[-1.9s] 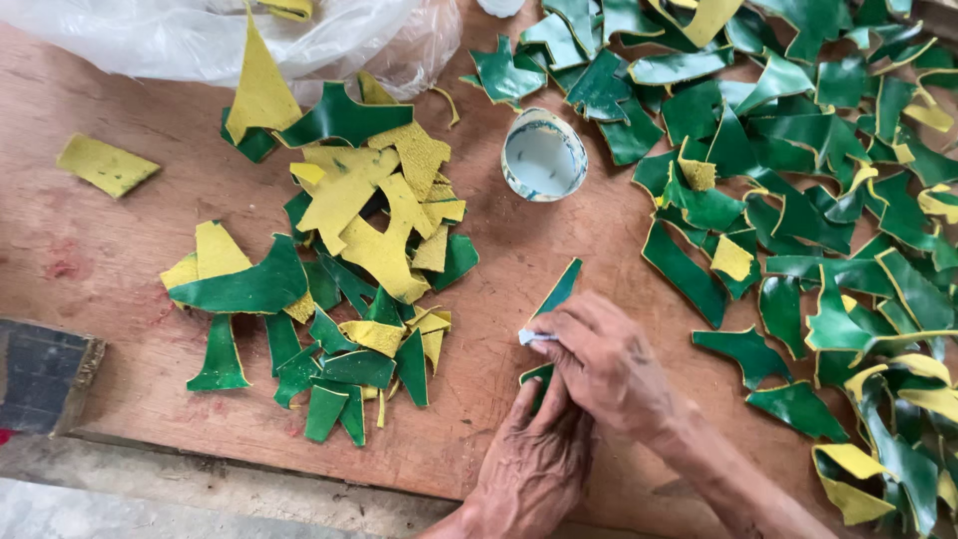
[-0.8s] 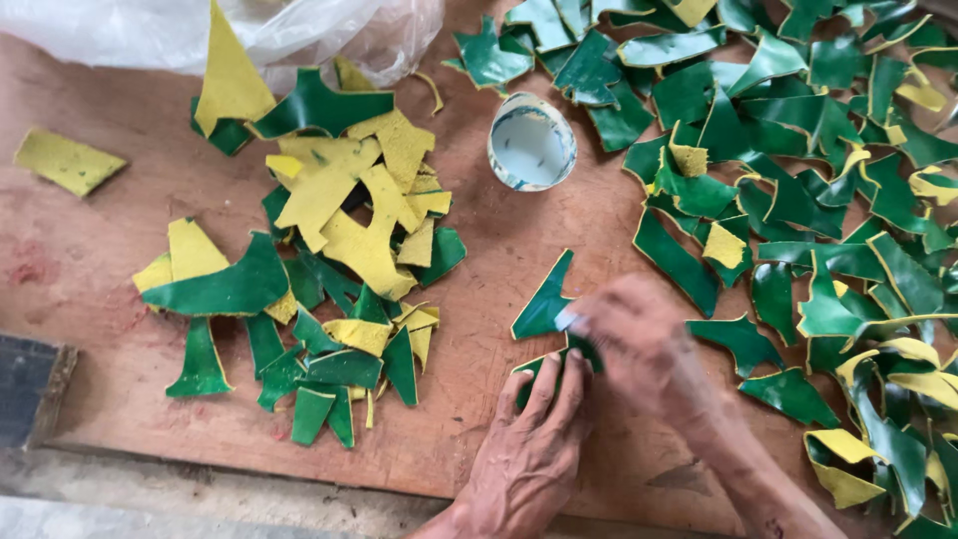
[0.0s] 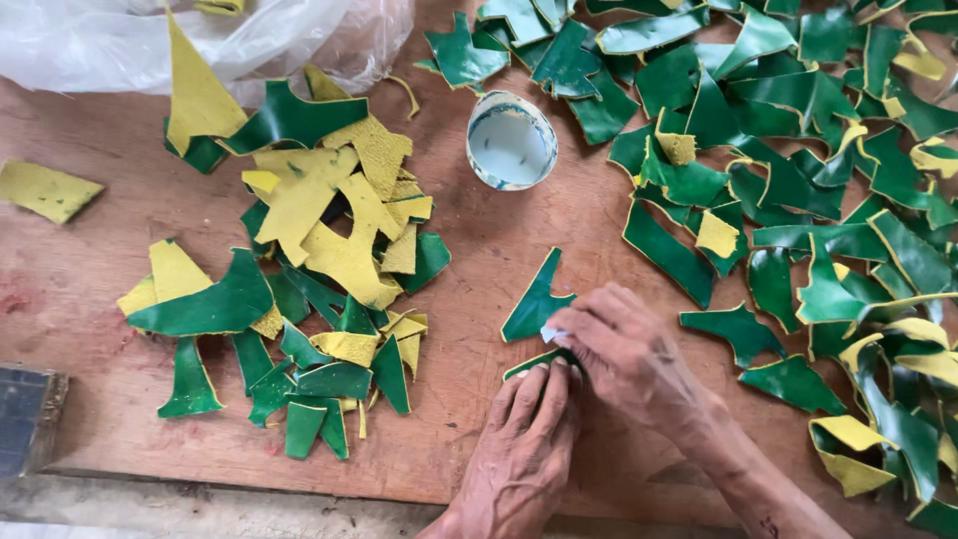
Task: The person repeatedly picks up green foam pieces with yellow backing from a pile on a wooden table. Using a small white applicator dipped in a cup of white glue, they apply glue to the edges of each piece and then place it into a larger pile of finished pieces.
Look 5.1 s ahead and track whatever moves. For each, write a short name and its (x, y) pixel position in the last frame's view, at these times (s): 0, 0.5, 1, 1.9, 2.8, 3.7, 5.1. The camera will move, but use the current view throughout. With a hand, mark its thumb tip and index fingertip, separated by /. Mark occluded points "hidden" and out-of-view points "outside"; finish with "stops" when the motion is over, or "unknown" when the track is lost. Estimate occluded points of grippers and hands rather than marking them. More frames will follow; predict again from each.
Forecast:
small white applicator: (554, 334) (564, 251) (581, 325) (566, 324) (599, 368) (551, 376) (551, 424)
zigzag green foam piece with yellow backing: (539, 311) (555, 319) (552, 316) (543, 314) (566, 323) (557, 344) (569, 326)
left hand: (563, 446)/(569, 388) (557, 443)/(567, 374) (557, 442)/(570, 373) (539, 419)/(550, 376) (519, 436)/(547, 382) (501, 404)/(515, 352) (506, 391)/(548, 278)
right hand: (566, 334)/(560, 317) (561, 259)/(568, 242) (601, 326)/(582, 315) (594, 335)/(584, 331) (611, 373)/(600, 355) (569, 387)/(558, 359) (567, 421)/(555, 400)

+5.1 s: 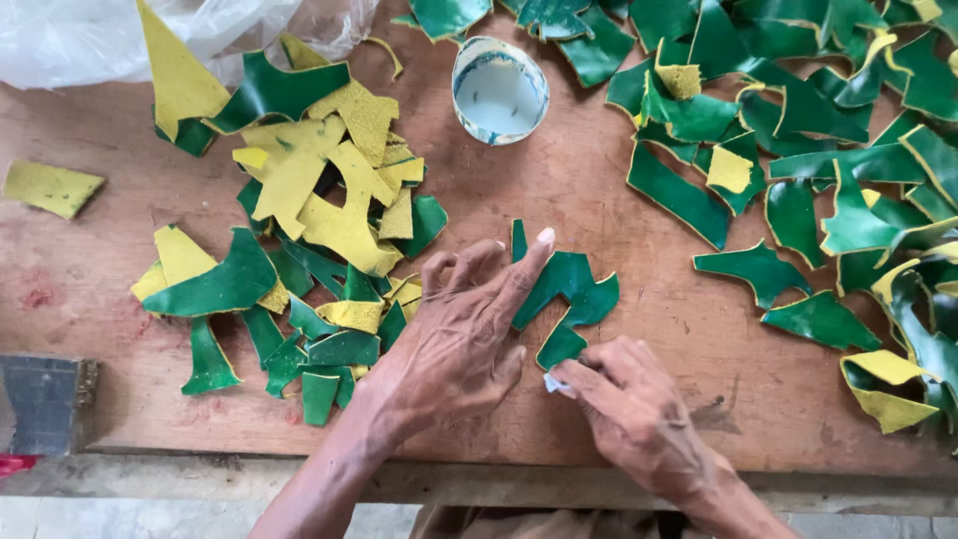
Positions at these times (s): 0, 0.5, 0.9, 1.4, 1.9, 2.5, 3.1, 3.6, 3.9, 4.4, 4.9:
small white applicator: (557, 383) (560, 380) (611, 284) (563, 310) (596, 219) (612, 297) (672, 310) (715, 300) stops
zigzag green foam piece with yellow backing: (566, 281) (567, 284) (562, 282) (557, 278) (558, 285) (558, 278) (576, 275) (581, 266) (590, 252) (595, 248) (603, 253)
left hand: (508, 354)/(536, 233) (537, 364)/(544, 237) (529, 364)/(536, 231) (527, 373)/(525, 227) (527, 367)/(503, 223) (528, 371)/(518, 228) (559, 338)/(590, 225) (562, 326)/(605, 187) (574, 308)/(651, 170) (603, 307)/(654, 159) (610, 287)/(662, 147)
right hand: (574, 379)/(559, 359) (566, 380)/(563, 360) (605, 295)/(615, 280) (576, 297)/(571, 279) (591, 231)/(594, 214) (611, 307)/(611, 286) (668, 318)/(675, 298) (711, 304)/(724, 284) (706, 303)/(726, 284) stops

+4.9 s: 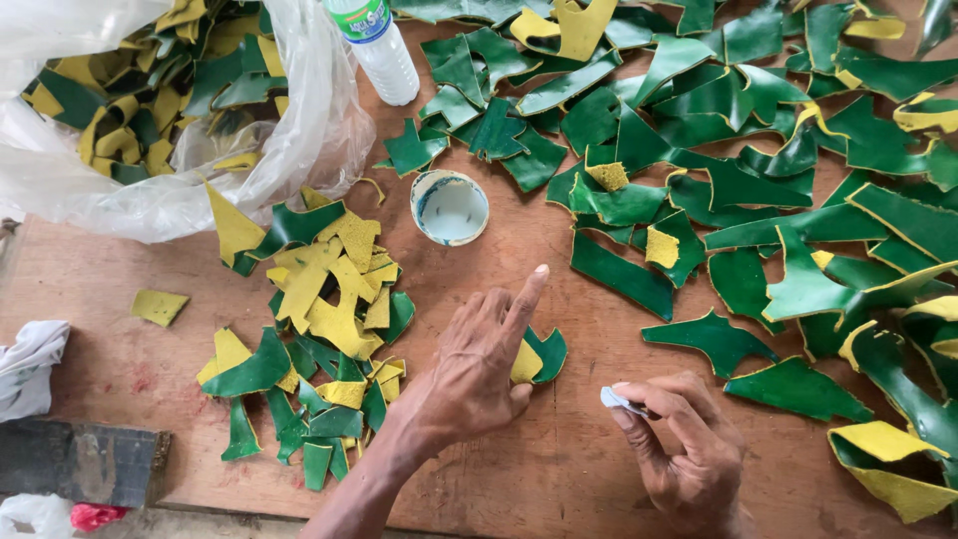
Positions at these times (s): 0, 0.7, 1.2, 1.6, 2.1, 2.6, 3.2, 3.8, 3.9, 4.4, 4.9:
small white applicator: (617, 398) (630, 411) (639, 412) (634, 409) (616, 407) (557, 409) (613, 401) (640, 412) (625, 408) (589, 358) (620, 357)
zigzag green foam piece with yellow backing: (540, 353) (593, 143) (613, 121) (581, 155) stops
two-legged green foam piece with yellow backing: (341, 316) (341, 316) (341, 316) (341, 316) (341, 316) (366, 314) (521, 358) (546, 355) (548, 359) (562, 380) (630, 467)
left hand: (522, 389)/(535, 264) (610, 171)/(553, 56) (628, 139)/(570, 59) (623, 81)/(560, 25) (277, 278)/(263, 300) (311, 351)/(323, 312) (458, 351)/(449, 309) (581, 363)/(553, 280) (593, 372)/(574, 289) (605, 466)/(637, 395) (554, 471)/(562, 390)
right hand: (615, 405)/(625, 383) (630, 415)/(641, 396) (635, 422)/(647, 400) (632, 415)/(643, 399) (615, 411)/(624, 389) (557, 416)/(562, 394) (613, 405)/(632, 387) (635, 412)/(651, 396) (619, 409)/(634, 389) (584, 362)/(605, 342) (609, 357)/(630, 342)

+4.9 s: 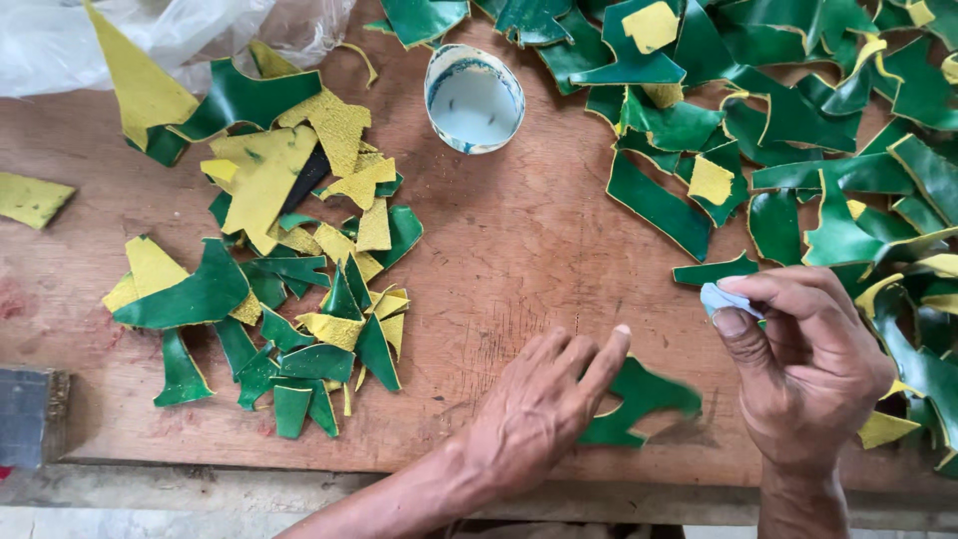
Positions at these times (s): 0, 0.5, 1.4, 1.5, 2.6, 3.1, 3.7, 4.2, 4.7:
small white applicator: (723, 301) (625, 309) (519, 281) (533, 253) (542, 287) (570, 314) (596, 343) (614, 377) (579, 372)
two-legged green foam piece with yellow backing: (641, 397) (553, 284) (543, 282) (542, 291) (549, 292) (561, 288) (568, 296) stops
left hand: (598, 410)/(619, 330) (521, 361)/(505, 310) (505, 354)/(492, 298) (503, 356)/(480, 292) (507, 361)/(484, 265) (522, 359)/(508, 261) (521, 362)/(510, 267) stops
right hand: (710, 301)/(736, 285) (625, 319)/(631, 293) (531, 279)/(524, 260) (543, 265)/(539, 252) (550, 292)/(541, 274) (591, 322)/(577, 312) (597, 328)/(598, 313) (623, 389)/(618, 369) (595, 377)/(582, 362)

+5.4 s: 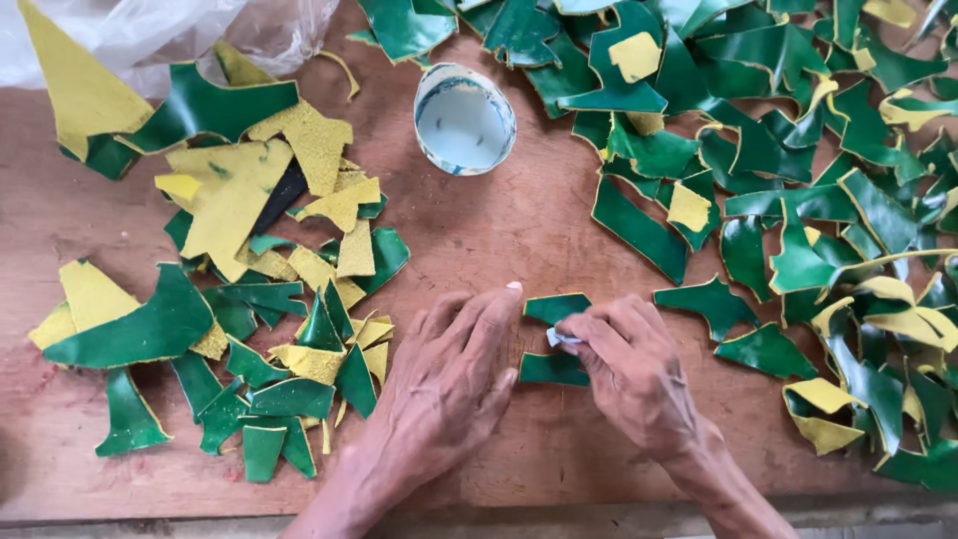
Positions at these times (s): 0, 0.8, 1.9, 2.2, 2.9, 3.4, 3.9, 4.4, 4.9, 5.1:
small white applicator: (561, 337) (590, 401) (558, 321) (555, 300) (548, 327) (588, 413) (595, 349) (605, 343) (580, 393) (531, 436)
two-legged green foam piece with yellow backing: (545, 359) (575, 311) (548, 336) (544, 339) (543, 341) (555, 335) stops
left hand: (508, 375)/(512, 287) (525, 363)/(551, 260) (547, 419)/(511, 294) (538, 422)/(502, 296) (530, 417)/(511, 306) (528, 418)/(516, 310) (532, 418)/(516, 306) (534, 435)/(519, 307) (526, 446)/(520, 313) (524, 457)/(520, 315)
right hand: (578, 346)/(570, 331) (605, 408)/(598, 384) (582, 341)/(562, 317) (561, 317)/(564, 300) (572, 350)/(557, 324) (604, 413)/(590, 399) (604, 366)/(602, 341) (610, 353)/(612, 328) (586, 403)/(585, 381) (542, 441)/(533, 425)

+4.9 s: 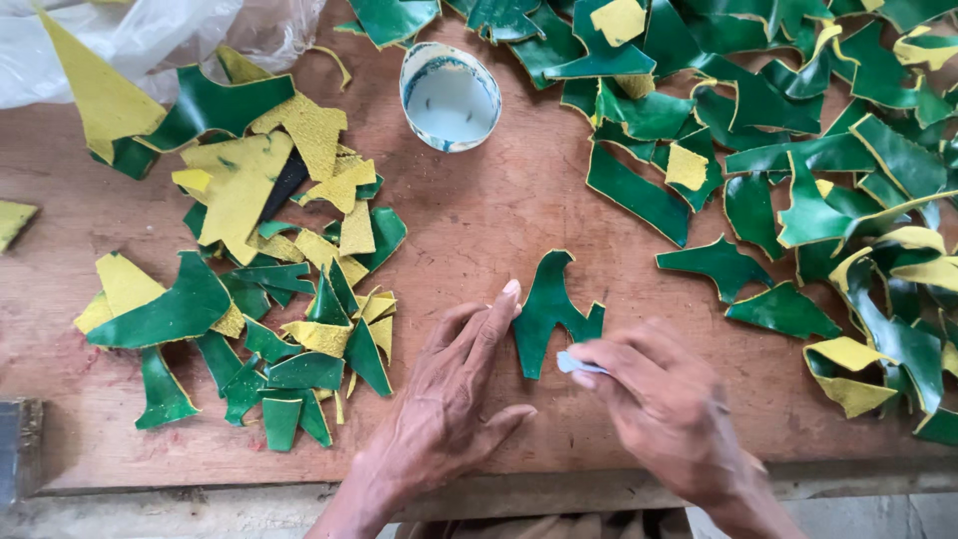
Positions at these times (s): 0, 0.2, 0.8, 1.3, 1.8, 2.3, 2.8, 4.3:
small white applicator: (575, 364) (530, 409) (609, 287) (632, 326) (670, 329) (674, 318) (671, 308) (634, 318)
two-legged green foam piece with yellow backing: (549, 305) (551, 304) (551, 300) (562, 299) (576, 276) (667, 163) (714, 38) (676, 83)
left hand: (525, 418)/(508, 285) (523, 428)/(506, 287) (539, 381)/(515, 276) (550, 340)/(532, 238) (572, 310)/(561, 203) (670, 195)/(677, 71) (742, 82)/outside (348, 148)/(365, 118)
right hand: (583, 374)/(579, 351) (542, 414)/(531, 397) (611, 293)/(613, 279) (634, 331)/(645, 313) (662, 330)/(686, 314) (666, 324)/(693, 304) (664, 317)/(686, 298) (629, 324)/(644, 306)

